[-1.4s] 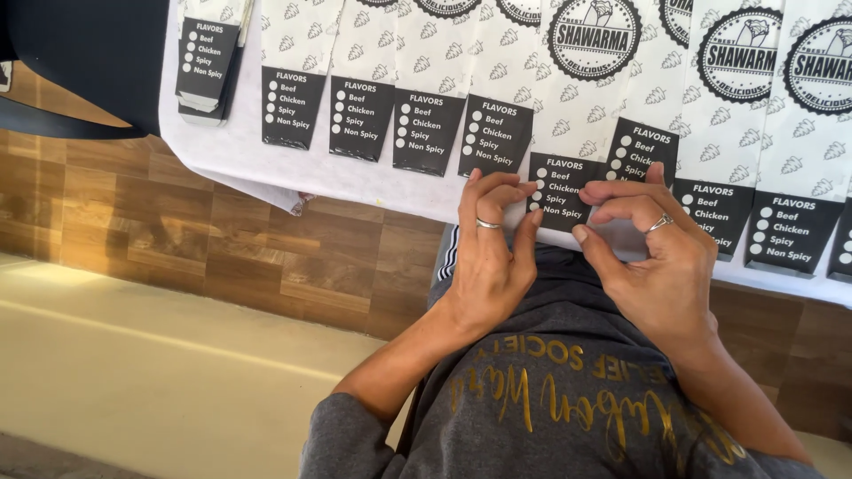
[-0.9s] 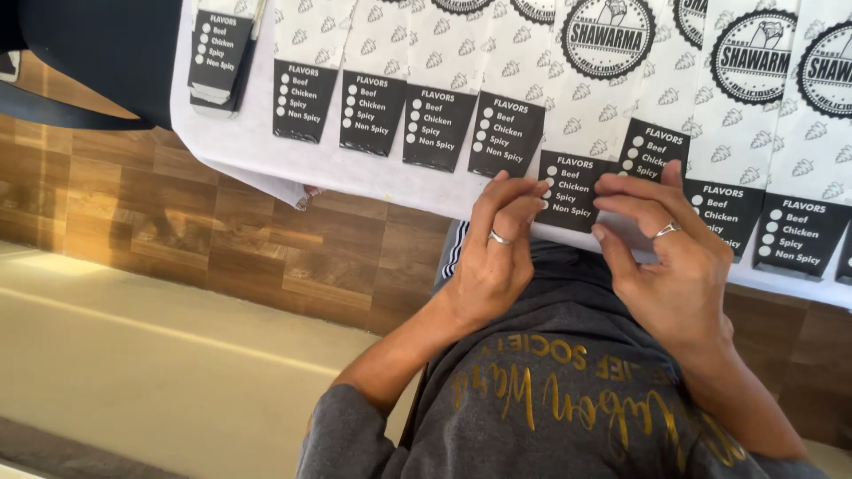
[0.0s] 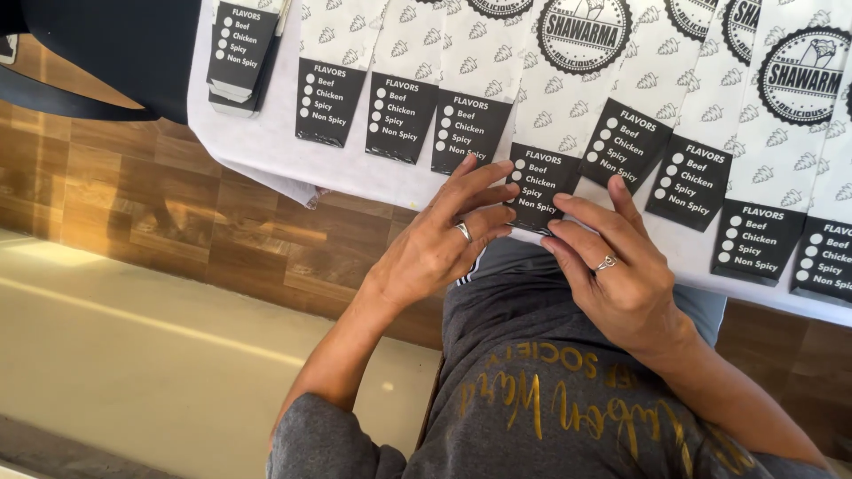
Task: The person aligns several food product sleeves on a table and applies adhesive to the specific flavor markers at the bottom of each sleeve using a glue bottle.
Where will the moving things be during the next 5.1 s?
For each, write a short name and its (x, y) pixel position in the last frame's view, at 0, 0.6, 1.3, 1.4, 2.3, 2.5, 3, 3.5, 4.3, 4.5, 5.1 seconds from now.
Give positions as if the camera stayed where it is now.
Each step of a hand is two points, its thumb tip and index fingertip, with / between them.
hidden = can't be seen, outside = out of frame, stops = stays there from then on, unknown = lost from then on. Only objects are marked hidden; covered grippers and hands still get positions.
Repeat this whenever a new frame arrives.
shawarma sleeve with black flavor panel: (564, 101) (561, 102) (562, 102) (564, 100) (560, 86) (585, 52) (576, 56) stops
shawarma sleeve with black flavor panel: (487, 57) (487, 57) (487, 57) (487, 57) (482, 54) (488, 57) (492, 88) stops
left hand: (504, 228)/(510, 214) (511, 210)/(504, 208) (498, 202)/(508, 183) (514, 207)/(506, 181) (442, 193)/(449, 168) (439, 189)/(448, 158) (438, 213)/(442, 195) (438, 201)/(438, 200) (429, 192)/(432, 171) (451, 199)/(426, 171) (410, 191)/(421, 178)
right hand: (547, 235)/(554, 224) (558, 214)/(560, 220) (550, 215)/(554, 205) (550, 214)/(555, 206) (539, 206)/(541, 168) (520, 183)/(527, 145) (479, 222)/(484, 207) (489, 205)/(487, 208) (481, 203)/(484, 195) stops

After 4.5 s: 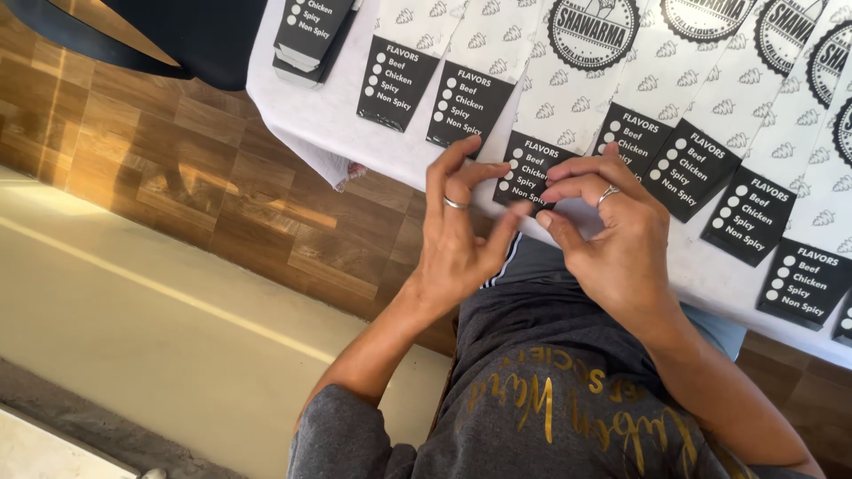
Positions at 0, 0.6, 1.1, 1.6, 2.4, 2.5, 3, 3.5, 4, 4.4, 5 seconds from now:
shawarma sleeve with black flavor panel: (566, 92) (565, 90) (607, 47) stops
shawarma sleeve with black flavor panel: (494, 37) (494, 37) (509, 56) (517, 71) (513, 73) (511, 73) (510, 76) (513, 72) (495, 51) (523, 34) (527, 41)
shawarma sleeve with black flavor panel: (421, 23) (421, 23) (421, 23) (421, 23) (421, 23) (421, 23) (421, 23) (421, 23) (418, 18) (453, 42) (466, 59)
left hand: (513, 196)/(494, 164) (472, 182)/(487, 171) (484, 200)/(487, 162) (447, 189)/(452, 176) (456, 174)/(438, 174) (454, 172)/(439, 164) (452, 167)/(436, 148) (447, 167)/(418, 134) (439, 134)/(415, 91) (433, 174)/(424, 124) (401, 174)/(404, 173)
right hand: (541, 204)/(545, 196) (543, 204)/(544, 199) (545, 169)/(550, 139) (489, 202)/(494, 192) (490, 184)/(497, 192) (489, 181)/(497, 181) (495, 178)/(493, 174) (474, 180)/(493, 177) (498, 163)/(501, 141) (455, 172)/(456, 149) (443, 179)/(442, 182)

